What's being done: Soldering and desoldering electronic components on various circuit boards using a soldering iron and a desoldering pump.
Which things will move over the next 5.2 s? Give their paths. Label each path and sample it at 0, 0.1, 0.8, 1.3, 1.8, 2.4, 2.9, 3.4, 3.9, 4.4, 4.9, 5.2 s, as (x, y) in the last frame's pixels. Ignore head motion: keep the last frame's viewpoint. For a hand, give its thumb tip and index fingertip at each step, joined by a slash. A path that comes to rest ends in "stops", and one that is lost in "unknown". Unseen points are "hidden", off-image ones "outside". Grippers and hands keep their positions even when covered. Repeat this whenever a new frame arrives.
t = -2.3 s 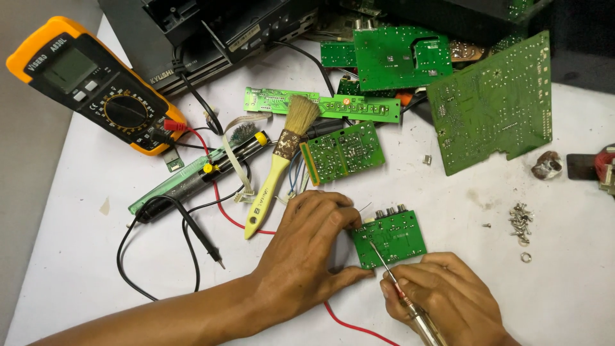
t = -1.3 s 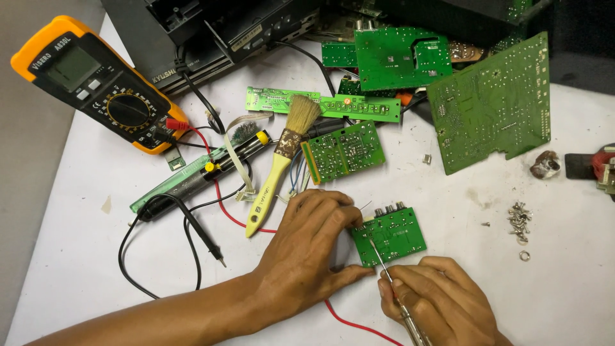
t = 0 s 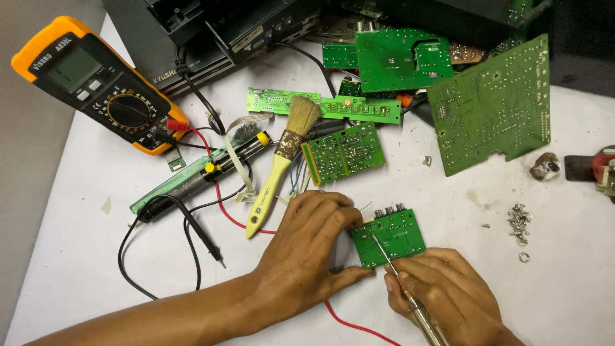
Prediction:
right hand: (383, 275)/(402, 276) (392, 294)/(400, 287) (387, 273)/(408, 278) (389, 270)/(410, 276) (389, 272)/(410, 278) (398, 272)/(405, 284) (398, 275)/(405, 282) (397, 274)/(399, 276) (385, 271)/(404, 274) stops

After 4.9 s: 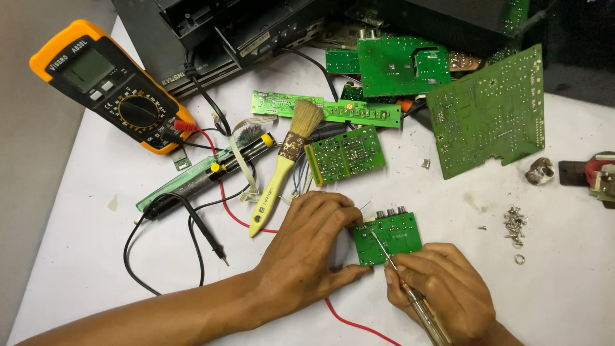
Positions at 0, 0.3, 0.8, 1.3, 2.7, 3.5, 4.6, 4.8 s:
clear-handled screwdriver: (410, 292) (413, 293) (463, 298) (459, 298) (482, 269) (469, 256) (466, 253) (481, 242)
small green circuit board with RCA jacks: (385, 239) (386, 239) (387, 239) (388, 241) (413, 273) (402, 243) (400, 243) (409, 225)
long narrow green circuit board: (327, 111) (327, 111) (327, 111) (327, 111) (327, 111) (327, 111) (294, 80) (252, 41)
left hand: (375, 268)/(359, 220) (375, 269)/(359, 221) (375, 270)/(357, 222) (372, 267)/(360, 219) (376, 296)/(383, 296) (375, 290)/(360, 285) (233, 85)/(256, 58) (188, 95)/(187, 13)
right hand: (383, 270)/(399, 273) (386, 270)/(404, 275) (436, 265)/(429, 278) (434, 266)/(423, 278) (448, 273)/(447, 244) (436, 238)/(436, 221) (431, 240)/(429, 219) (447, 226)/(445, 203)

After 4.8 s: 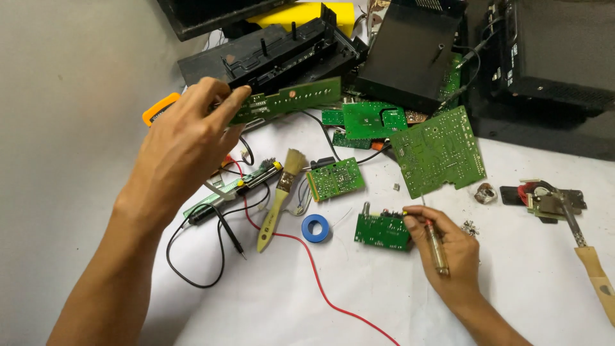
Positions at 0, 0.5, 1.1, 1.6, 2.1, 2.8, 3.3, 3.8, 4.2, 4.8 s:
clear-handled screwdriver: (433, 237) (390, 181) (461, 274) (461, 258) (448, 257) (444, 283) (447, 291) (443, 289) (444, 286) (444, 278)
small green circuit board with RCA jacks: (383, 231) (342, 164) (335, 168) stops
long narrow green circuit board: (275, 103) (337, 228) (352, 251) (358, 263) (365, 263) stops
left hand: (236, 132)/(243, 90) (303, 246)/(316, 210) (317, 263)/(335, 233) (342, 283)/(352, 245) (356, 272)/(367, 257) stops
right hand: (407, 226)/(407, 212) (366, 166)/(368, 153) (442, 248)/(425, 241) (443, 253)/(441, 249) (435, 251)/(426, 255) (412, 282)/(423, 277) (414, 281)/(427, 283) (411, 283)/(422, 279) stops

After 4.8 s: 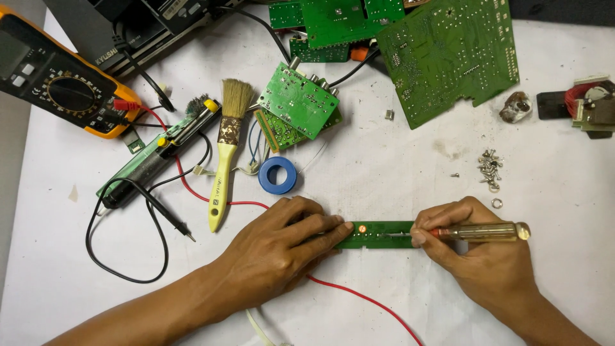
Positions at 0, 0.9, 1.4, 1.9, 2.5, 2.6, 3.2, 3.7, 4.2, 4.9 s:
clear-handled screwdriver: (457, 233) (456, 238) (454, 238) (450, 245) (449, 204) (448, 207) (446, 208) stops
right hand: (417, 236)/(432, 230) (417, 238)/(429, 234) (416, 238)/(428, 233) (408, 246)/(420, 241) (415, 213)/(413, 216) (416, 214)/(413, 218) (408, 217)/(410, 219) (408, 219)/(407, 222) (403, 223)/(410, 219) (404, 217)/(406, 220)

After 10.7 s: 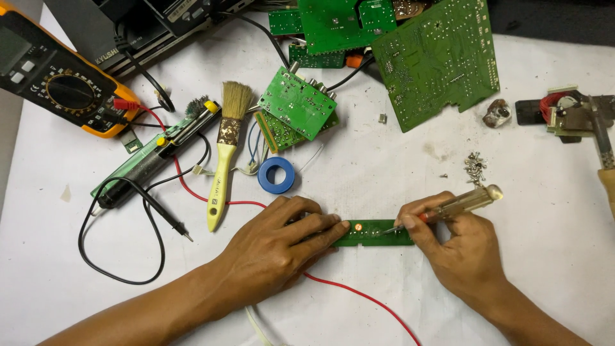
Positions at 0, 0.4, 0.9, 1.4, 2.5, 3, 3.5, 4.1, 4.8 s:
clear-handled screwdriver: (442, 211) (460, 202) (451, 209) (449, 211) (450, 212) (453, 209) (456, 206) (454, 209) (451, 206)
right hand: (409, 215)/(408, 221) (425, 207)/(425, 209) (414, 214)/(417, 214) (412, 216)/(415, 219) (413, 218)/(418, 218) (416, 214)/(419, 214) (420, 210)/(422, 213) (417, 214)/(420, 217) (415, 212)/(415, 217)

